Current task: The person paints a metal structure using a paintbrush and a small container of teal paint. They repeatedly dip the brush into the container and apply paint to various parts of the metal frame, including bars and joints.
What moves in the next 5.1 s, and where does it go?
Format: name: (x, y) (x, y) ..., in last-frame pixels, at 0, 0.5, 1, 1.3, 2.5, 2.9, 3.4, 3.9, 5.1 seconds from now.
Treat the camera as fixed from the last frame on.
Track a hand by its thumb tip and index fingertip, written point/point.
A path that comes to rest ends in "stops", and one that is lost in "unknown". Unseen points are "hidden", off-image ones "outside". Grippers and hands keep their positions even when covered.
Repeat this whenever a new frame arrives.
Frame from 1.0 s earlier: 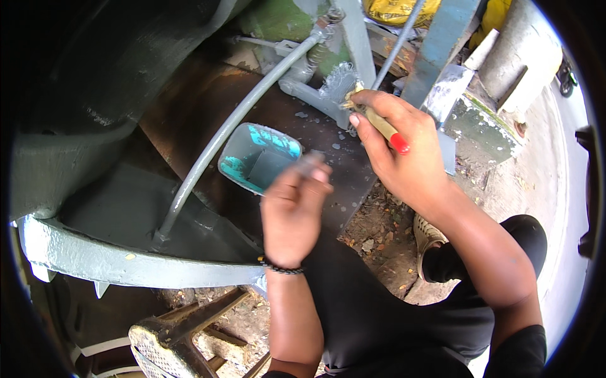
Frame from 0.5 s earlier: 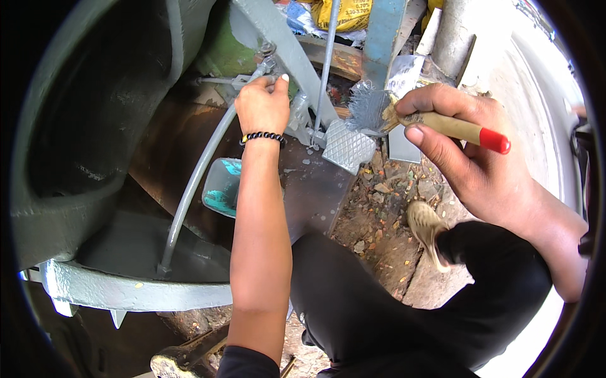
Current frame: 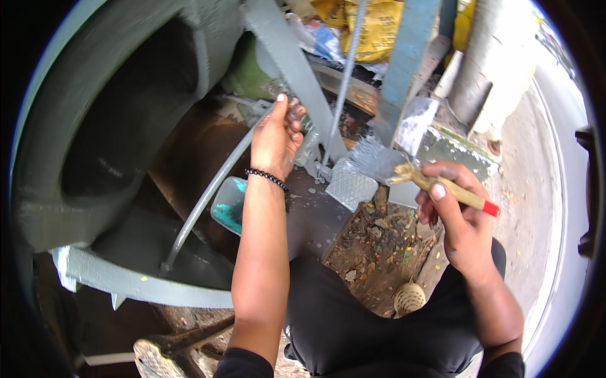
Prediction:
wooden paintbrush with red tip: (428, 182) (358, 225) (233, 191) (232, 138) (257, 106) (237, 113) (253, 83) (282, 125) (253, 85)
left hand: (281, 94)/(294, 103) (336, 235)/(323, 207) (256, 178)/(240, 179) (240, 120)/(233, 125) (255, 95)/(263, 93) (236, 103)/(245, 101) (245, 78)/(252, 74) (281, 117)/(284, 116) (258, 77)/(263, 76)
right hand: (431, 188)/(423, 171) (355, 241)/(347, 224) (341, 281)/(313, 240) (384, 278)/(378, 243) (385, 274)/(377, 246) (383, 270)/(377, 243) (396, 275)/(388, 245) (395, 273)/(388, 244) (402, 276)/(398, 246)

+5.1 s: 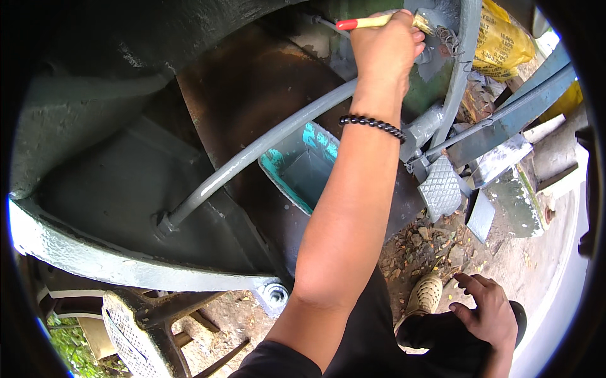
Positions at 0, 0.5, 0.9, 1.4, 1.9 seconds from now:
wooden paintbrush with red tip: (390, 20) (409, 67) (411, 104) (403, 86) (407, 103)
left hand: (405, 14)/(406, 17) (421, 58)/(415, 56) (415, 106)/(410, 109) (417, 89)/(412, 78) (416, 110)/(408, 107)

